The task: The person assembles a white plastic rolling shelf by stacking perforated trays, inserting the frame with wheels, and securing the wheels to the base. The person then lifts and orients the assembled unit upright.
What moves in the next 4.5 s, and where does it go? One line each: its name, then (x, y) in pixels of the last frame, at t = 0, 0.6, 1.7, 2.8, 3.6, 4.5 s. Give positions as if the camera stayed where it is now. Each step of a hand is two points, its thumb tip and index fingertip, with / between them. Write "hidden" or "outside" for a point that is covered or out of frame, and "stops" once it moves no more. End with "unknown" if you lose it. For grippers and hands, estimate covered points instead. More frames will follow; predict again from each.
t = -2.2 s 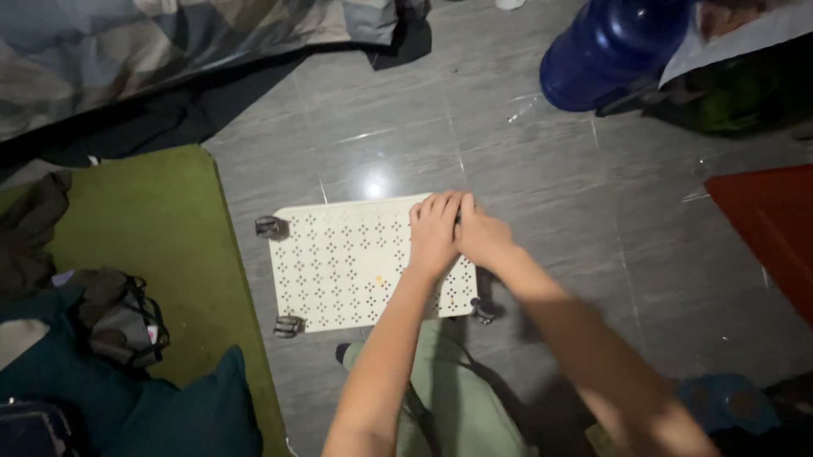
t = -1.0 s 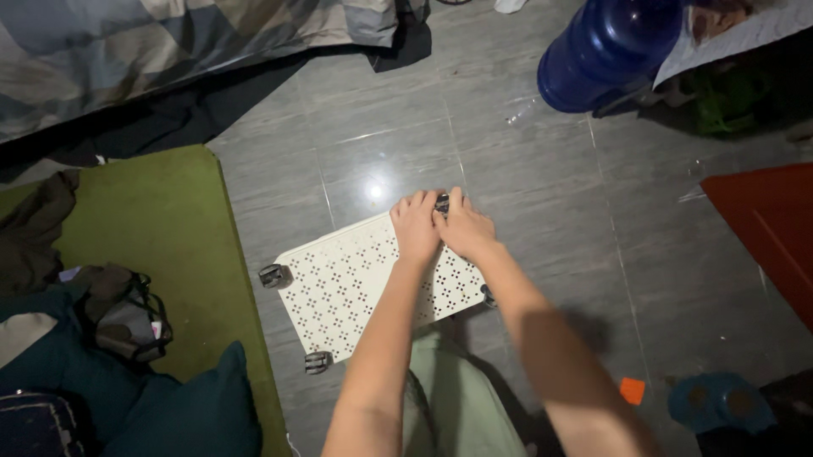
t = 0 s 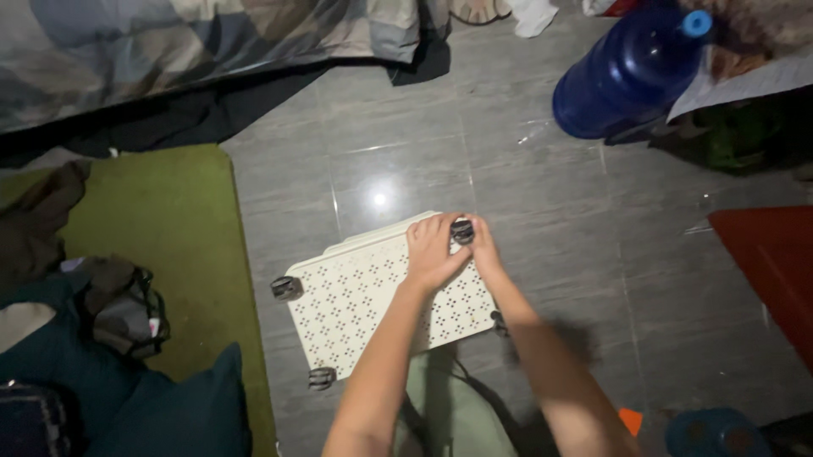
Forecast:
left hand: (471, 249)/(461, 215) (476, 238)/(460, 212) (482, 249)/(469, 222) (473, 259)/(476, 235) (473, 245)/(470, 215) (471, 236)/(469, 211)
right hand: (479, 217)/(466, 213) (479, 220)/(467, 216) (483, 227)/(470, 223) (491, 241)/(481, 238) (489, 223)/(479, 224) (484, 216)/(479, 220)

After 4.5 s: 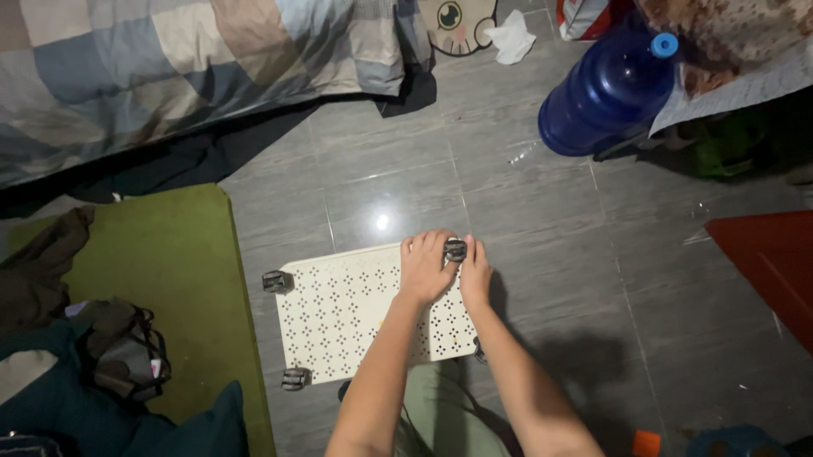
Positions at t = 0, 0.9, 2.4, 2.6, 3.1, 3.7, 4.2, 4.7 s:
left hand: (456, 260)/(452, 236) (458, 269)/(456, 245) (460, 272)/(457, 247) (460, 269)/(456, 243) (464, 265)/(452, 230) (473, 258)/(463, 239) (471, 289)/(463, 254) (467, 299)/(447, 255)
right hand: (470, 239)/(466, 242) (477, 247)/(468, 250) (477, 258)/(470, 253) (477, 255)/(470, 250) (475, 248)/(469, 242) (468, 215)/(468, 211) (435, 254)/(433, 242) (435, 256)/(429, 247)

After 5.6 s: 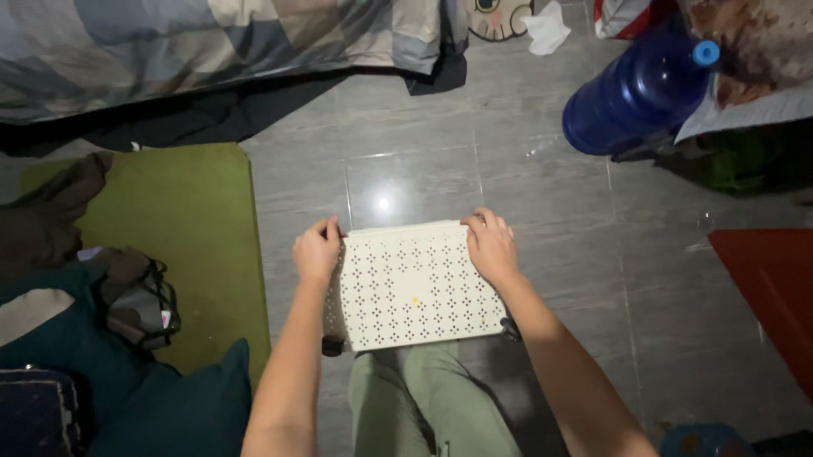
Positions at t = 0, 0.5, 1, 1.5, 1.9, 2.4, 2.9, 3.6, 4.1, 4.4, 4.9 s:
white three-tier rolling shelf: (415, 286) (417, 287) (407, 300) (416, 310) (416, 295) (421, 295) (432, 286) (413, 285) (399, 258) (409, 274) (426, 237)
left hand: (336, 221)/(336, 230) (335, 222)/(331, 218) (326, 299)/(312, 291) (353, 333)/(326, 322) (347, 307)/(327, 304) (320, 292)/(341, 297) (320, 264)/(351, 284) (307, 311)/(329, 313) (296, 343)/(318, 354) (294, 347)/(326, 341) (337, 350)/(342, 349)
right hand: (471, 234)/(465, 225) (510, 296)/(506, 290) (483, 299)/(497, 291) (493, 315)/(502, 306) (498, 290)/(504, 284) (521, 281)/(496, 282) (547, 299)/(516, 290) (539, 269)/(509, 287) (499, 262)/(495, 275) (491, 282)/(494, 293) (517, 315)/(513, 316)

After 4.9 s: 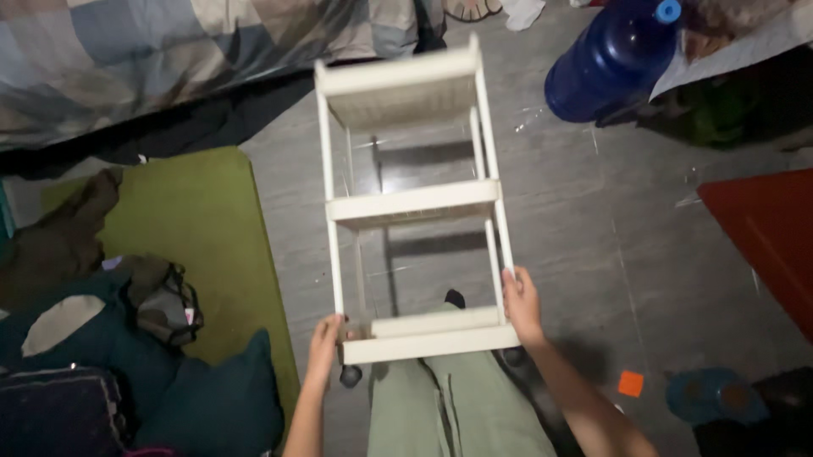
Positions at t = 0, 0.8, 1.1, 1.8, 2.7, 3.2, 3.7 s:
white three-tier rolling shelf: (414, 207) (421, 218) (414, 243) (382, 218) (420, 293) (423, 283) (420, 306)
left hand: (338, 319)/(343, 320) (319, 232)/(297, 236) (305, 259)/(309, 278) (370, 296)/(366, 300) (375, 323)/(376, 320) (356, 290)/(354, 275) (366, 314)/(357, 303)
right hand: (505, 273)/(502, 275) (550, 316)/(539, 319) (560, 321)/(543, 327) (581, 193)/(569, 169) (487, 319)/(489, 275) (573, 319)/(568, 280) (527, 345)/(519, 318)

